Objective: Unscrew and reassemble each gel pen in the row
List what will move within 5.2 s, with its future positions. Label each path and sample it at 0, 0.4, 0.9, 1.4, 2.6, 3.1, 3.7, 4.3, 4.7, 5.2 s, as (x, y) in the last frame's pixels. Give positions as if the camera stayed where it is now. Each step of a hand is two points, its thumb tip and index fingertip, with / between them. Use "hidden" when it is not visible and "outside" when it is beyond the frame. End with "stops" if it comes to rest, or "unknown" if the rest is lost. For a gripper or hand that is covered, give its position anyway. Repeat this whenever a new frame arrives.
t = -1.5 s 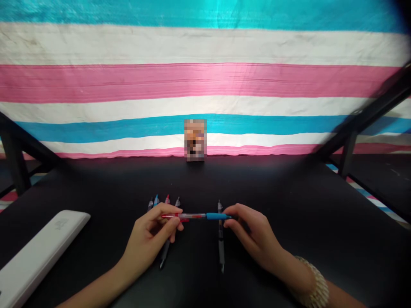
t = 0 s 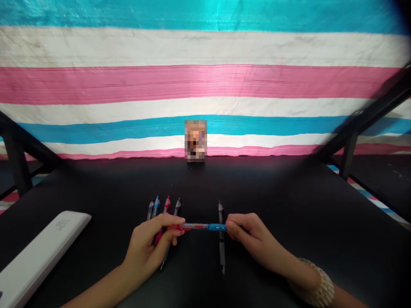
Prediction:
red gel pen with blue grip: (198, 227) (198, 227) (184, 220) (181, 243) (182, 233) (180, 230) (172, 240) (176, 214) stops
black gel pen with grey grip: (222, 238) (222, 238) (222, 238) (222, 238) (222, 238) (222, 238) (222, 238) (217, 252) (204, 238) (201, 245)
left hand: (176, 225)/(185, 222) (177, 229)/(183, 222) (176, 207)/(178, 199) (186, 217)/(186, 197) (184, 208)/(182, 195) (186, 202)/(184, 191) (188, 216)/(197, 206) (209, 249)/(223, 252) (206, 243)/(209, 234) (201, 243)/(197, 259)
right hand: (223, 221)/(241, 241) (223, 221)/(233, 244) (223, 226)/(216, 233) (224, 224)/(219, 231) (224, 225)/(219, 230) (225, 224)/(219, 230) (230, 216)/(224, 220) (220, 234)/(221, 244) (216, 242)/(218, 247) (215, 238)/(218, 247)

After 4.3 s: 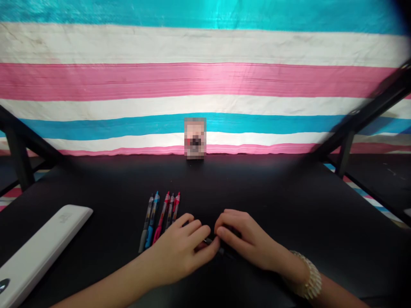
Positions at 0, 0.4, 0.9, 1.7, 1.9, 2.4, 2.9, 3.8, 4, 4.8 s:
black gel pen with grey grip: (214, 244) (202, 232) (198, 238) (198, 222) (198, 222) (197, 223) (199, 221) (198, 209) stops
left hand: (206, 241)/(219, 244) (203, 235)/(206, 228) (198, 235)/(195, 251) (187, 227)/(194, 216) (186, 230)/(193, 219) (185, 228)/(191, 223) (186, 222)/(193, 213) (181, 209)/(185, 207) (181, 208)/(185, 206) (178, 207)/(183, 205)
right hand: (217, 227)/(218, 237) (214, 235)/(215, 240) (212, 231)/(215, 240) (219, 215)/(225, 233) (218, 216)/(225, 233) (219, 218)/(221, 233) (221, 210)/(226, 227) (223, 204)/(226, 222) (221, 206)/(227, 220) (222, 204)/(229, 223)

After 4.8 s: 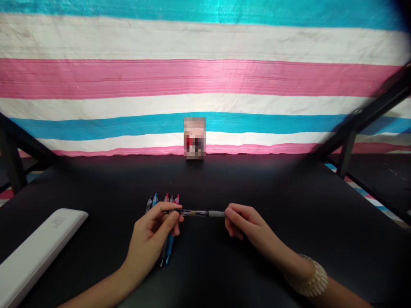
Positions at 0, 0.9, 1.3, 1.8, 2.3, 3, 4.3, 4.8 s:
left hand: (177, 211)/(182, 209) (176, 209)/(180, 208) (170, 207)/(174, 205) (168, 207)/(172, 206) (170, 209)/(174, 208) (177, 213)/(179, 215) stops
right hand: (223, 207)/(231, 227) (229, 212)/(233, 213) (242, 208)/(246, 208) (246, 206)/(251, 207) (244, 207)/(249, 208) (229, 216)/(227, 217) stops

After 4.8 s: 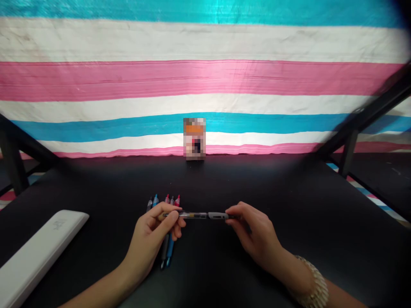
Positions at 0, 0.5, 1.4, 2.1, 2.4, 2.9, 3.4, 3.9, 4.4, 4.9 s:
black gel pen with grey grip: (197, 216) (197, 216) (198, 220) (189, 221) (182, 233) (180, 234) (179, 230) (178, 228) (182, 225) (178, 231)
left hand: (179, 211)/(180, 215) (180, 212)/(181, 214) (180, 217)/(182, 213) (179, 210)/(181, 206) (180, 207)/(177, 185) (179, 205)/(179, 192) (176, 203)/(173, 188) (177, 203)/(176, 190) (184, 204)/(187, 189) (173, 216)/(181, 196)
right hand: (229, 217)/(226, 216) (226, 220)/(225, 221) (225, 218)/(241, 243) (216, 231)/(210, 250) (218, 227)/(210, 239) (216, 228)/(211, 238) (216, 226)/(211, 237) (215, 228)/(211, 236) (222, 205)/(217, 210) (221, 183)/(217, 187)

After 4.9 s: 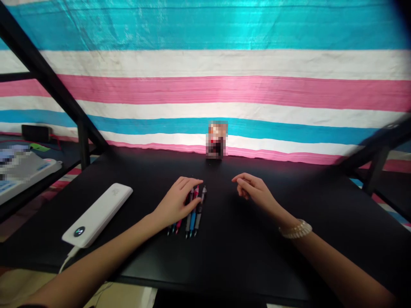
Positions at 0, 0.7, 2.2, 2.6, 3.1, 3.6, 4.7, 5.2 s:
red gel pen with blue grip: (194, 213) (222, 213) (228, 215) (229, 217) (232, 222) stops
black gel pen with grey grip: (200, 211) (227, 213) (233, 215) (239, 216) stops
black gel pen with grey grip: (170, 230) (211, 196) (202, 203) (205, 203) (205, 203) (205, 203) (218, 199) (222, 204)
blue gel pen: (174, 228) hidden (209, 203) (211, 211) (220, 211) stops
red gel pen with pink grip: (180, 222) (214, 203) (220, 214) (219, 216) (222, 218) stops
black gel pen with grey grip: (189, 218) (219, 205) (224, 212) (224, 216) stops
left hand: (197, 200)/(203, 185) (225, 240)/(234, 213) (228, 247)/(237, 208) (220, 251)/(234, 215) (214, 239)/(233, 219) (197, 206)/(211, 204) (200, 204)/(212, 207) (213, 215)/(207, 224)
right hand: (238, 179)/(233, 183) (223, 157)/(225, 143) (234, 202)/(227, 193) (235, 206)/(227, 195) (229, 162)/(216, 150) (241, 197)/(232, 177) (238, 213)/(230, 206) (235, 213)/(229, 217)

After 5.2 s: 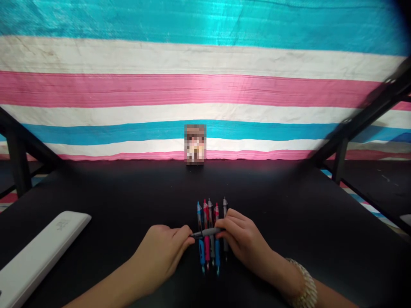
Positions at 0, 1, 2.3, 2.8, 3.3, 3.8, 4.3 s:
black gel pen with grey grip: (192, 235) (199, 216) (198, 211) (197, 210) (194, 206) (193, 206) (195, 212)
left hand: (193, 236)/(188, 247) (181, 215)/(185, 214) (179, 215)/(181, 214) (177, 217)/(180, 215) (169, 211)/(172, 210) (168, 211)/(171, 211) (176, 218)/(178, 218)
right hand: (218, 229)/(213, 233) (226, 214)/(228, 229) (225, 212)/(230, 229) (224, 214)/(227, 219) (240, 211)/(246, 212) (243, 211)/(248, 213) (234, 218)/(236, 218)

